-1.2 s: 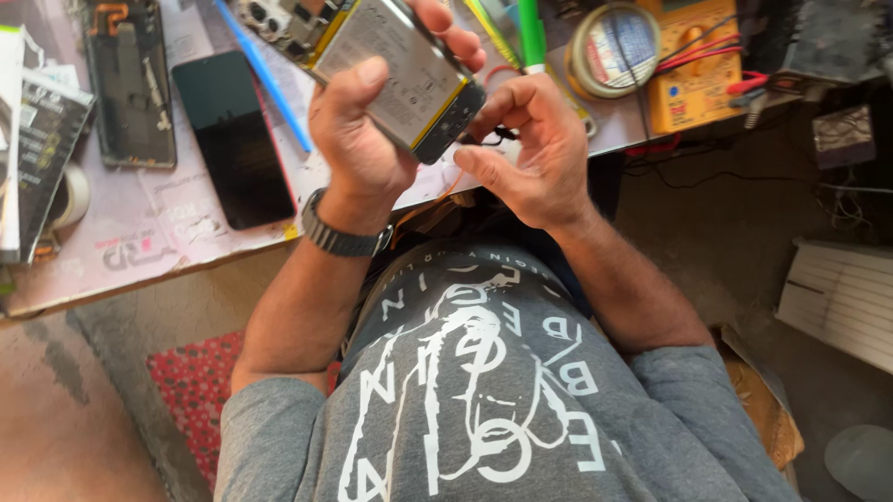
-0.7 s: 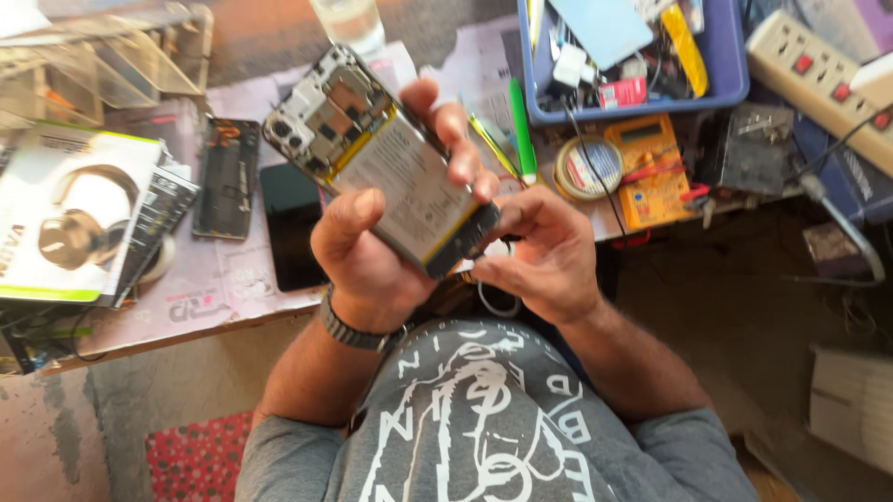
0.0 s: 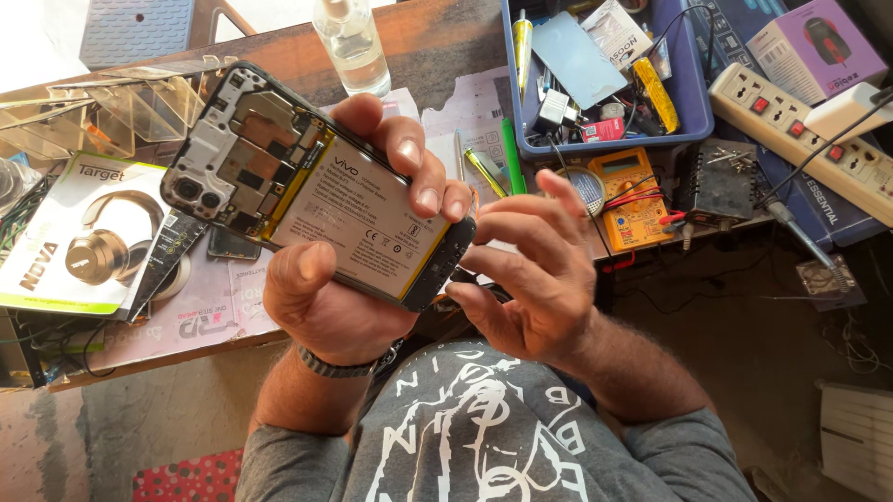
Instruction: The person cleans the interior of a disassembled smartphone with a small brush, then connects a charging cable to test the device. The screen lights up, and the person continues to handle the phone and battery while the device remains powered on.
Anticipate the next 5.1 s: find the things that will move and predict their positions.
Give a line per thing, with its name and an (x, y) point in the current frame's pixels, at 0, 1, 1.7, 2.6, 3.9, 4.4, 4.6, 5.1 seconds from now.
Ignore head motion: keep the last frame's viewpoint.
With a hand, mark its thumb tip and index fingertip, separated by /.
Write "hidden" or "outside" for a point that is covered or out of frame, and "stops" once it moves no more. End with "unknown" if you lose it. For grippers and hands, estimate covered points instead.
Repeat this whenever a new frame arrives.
opened Vivo smartphone with exposed battery: (318, 185) (82, 140) (112, 54) outside outside outside outside outside
black charging cable: (467, 276) (362, 235) (361, 148) (344, 233) (346, 233) (340, 231) (344, 232) (339, 202)
left hand: (316, 261)/(372, 134) (222, 159)/(289, 60) (104, 64)/outside outside/(67, 36) outside/(64, 33) outside/(40, 35) outside/(20, 33) outside
right hand: (442, 284)/(462, 253) (341, 244)/(355, 206) (341, 158)/(352, 136) (332, 239)/(330, 200) (317, 237)/(326, 198) (308, 233)/(316, 194) (322, 229)/(316, 187) (311, 229)/(313, 165)

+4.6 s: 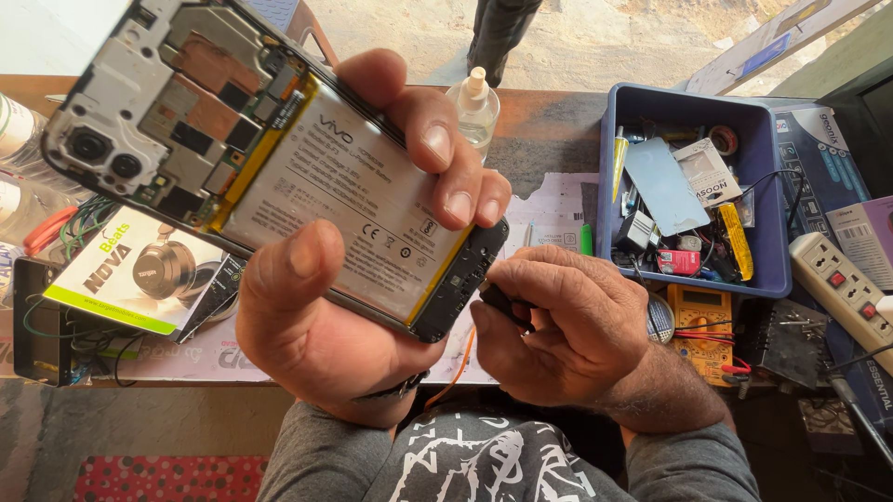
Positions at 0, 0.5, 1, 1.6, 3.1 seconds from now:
opened Vivo smartphone with exposed battery: (276, 156) (262, 129) (320, 120) (353, 124) (298, 137)
black charging cable: (507, 307) (508, 280) (516, 258) (494, 258) (505, 260)
left hand: (317, 265)/(388, 126) (299, 216)/(379, 100) (308, 170)/(396, 85) (320, 148)/(416, 85) (333, 252)/(389, 113)
right hand: (479, 296)/(499, 265) (468, 293)/(502, 247) (483, 269)/(516, 241) (478, 270)/(498, 242) (492, 265)/(513, 240)

